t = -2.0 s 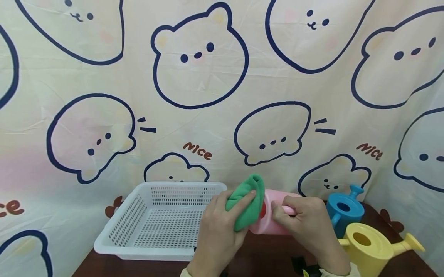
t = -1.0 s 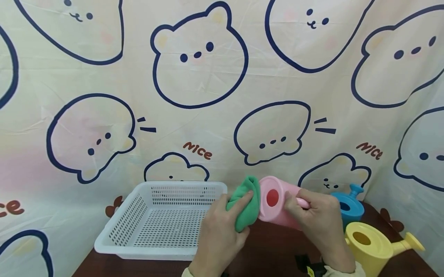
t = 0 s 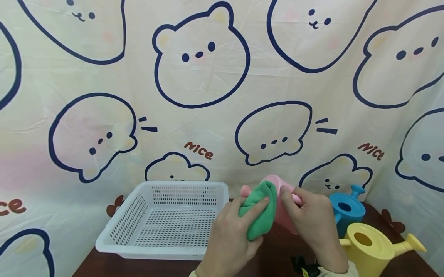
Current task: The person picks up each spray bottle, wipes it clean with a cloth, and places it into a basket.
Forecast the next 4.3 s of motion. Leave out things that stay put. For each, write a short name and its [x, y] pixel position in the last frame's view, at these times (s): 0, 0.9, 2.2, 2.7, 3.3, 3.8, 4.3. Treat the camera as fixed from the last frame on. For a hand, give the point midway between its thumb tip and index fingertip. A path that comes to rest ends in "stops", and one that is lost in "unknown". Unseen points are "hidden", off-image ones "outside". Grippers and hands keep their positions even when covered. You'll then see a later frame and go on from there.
green cloth: [260, 210] [267, 212] [265, 211] [242, 206] [248, 220] [240, 203] [224, 219]
pink watering can: [281, 200] [274, 170] [303, 164] [305, 188] [308, 214] [280, 226] [261, 248]
left hand: [262, 217] [269, 218] [266, 215] [246, 205] [253, 222] [240, 212] [228, 221]
right hand: [284, 199] [286, 186] [318, 186] unknown

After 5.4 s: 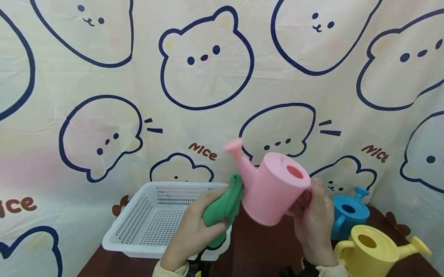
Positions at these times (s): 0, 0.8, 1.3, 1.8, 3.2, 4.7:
green cloth: [225, 206] [123, 190] [114, 193] [145, 189] [182, 185] [198, 186]
pink watering can: [275, 189] [196, 211] [193, 218] [211, 220] stops
yellow watering can: [372, 251] [372, 251] [372, 251] [372, 251] [378, 252] [294, 188]
left hand: [223, 202] [122, 184] [115, 187] [145, 185] [181, 183] [196, 184]
right hand: [299, 183] [198, 222] [197, 238] [248, 214] [363, 254] [323, 191]

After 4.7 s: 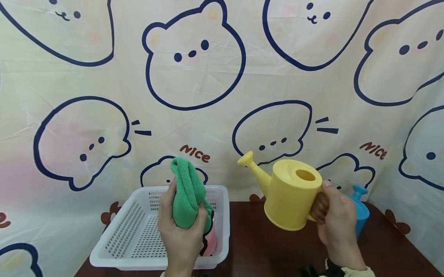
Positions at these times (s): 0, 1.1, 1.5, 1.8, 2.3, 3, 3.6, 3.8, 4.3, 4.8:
green cloth: [188, 194] [223, 200] [220, 202] [219, 201] [218, 202] [218, 205] [228, 204] [228, 204] [227, 205] [219, 208]
yellow watering can: [292, 195] [297, 205] [292, 207] [289, 206] [290, 210] [292, 208] [281, 206] [280, 205] [286, 201] [283, 210]
left hand: [186, 192] [223, 199] [219, 203] [218, 202] [217, 204] [218, 209] [229, 208] [229, 207] [226, 205] [220, 201]
right hand: [322, 195] [328, 205] [322, 209] [319, 212] [318, 211] [322, 209] [306, 204] [306, 205] [317, 205] [319, 206]

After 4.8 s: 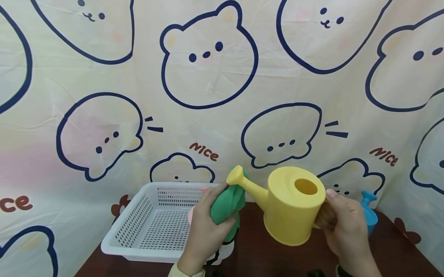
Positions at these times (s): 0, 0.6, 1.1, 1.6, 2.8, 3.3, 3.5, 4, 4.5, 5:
green cloth: [228, 204] [233, 206] [245, 206] [249, 206] [254, 208] [234, 205] [225, 213] [240, 222] [244, 218] [255, 215]
yellow watering can: [293, 205] [295, 207] [293, 196] [294, 194] [297, 191] [292, 203] [290, 214] [296, 218] [297, 205] [299, 190]
left hand: [229, 197] [235, 199] [247, 203] [249, 204] [255, 209] [237, 198] [231, 203] [245, 216] [251, 209] [259, 211]

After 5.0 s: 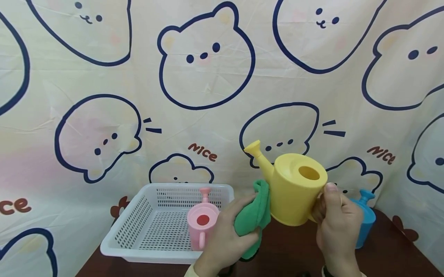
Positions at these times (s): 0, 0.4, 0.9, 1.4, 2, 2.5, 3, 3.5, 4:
green cloth: [253, 214] [249, 208] [246, 207] [249, 208] [257, 212] [257, 211] [253, 208] [257, 212] [260, 216]
yellow watering can: [296, 189] [287, 193] [284, 197] [287, 196] [299, 189] [295, 189] [285, 193] [289, 191] [298, 186]
left hand: [257, 210] [252, 207] [249, 206] [251, 209] [259, 216] [259, 214] [256, 210] [261, 215] [263, 219]
right hand: [324, 200] [312, 201] [309, 202] [312, 201] [326, 200] [318, 201] [308, 199] [310, 198] [317, 199]

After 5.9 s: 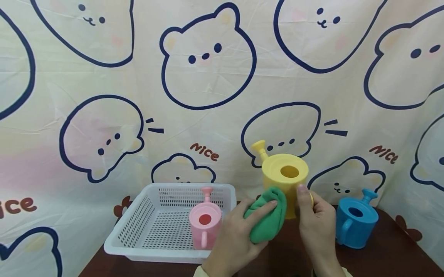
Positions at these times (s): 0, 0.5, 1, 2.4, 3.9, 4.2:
green cloth: [267, 215] [268, 219] [270, 221] [263, 213] [240, 202] [235, 200]
yellow watering can: [286, 183] [293, 177] [293, 175] [271, 179] [285, 193] [282, 193]
left hand: [271, 219] [271, 223] [272, 226] [268, 214] [242, 197] [235, 192]
right hand: [296, 198] [302, 196] [300, 195] [281, 201] [318, 196] [319, 197]

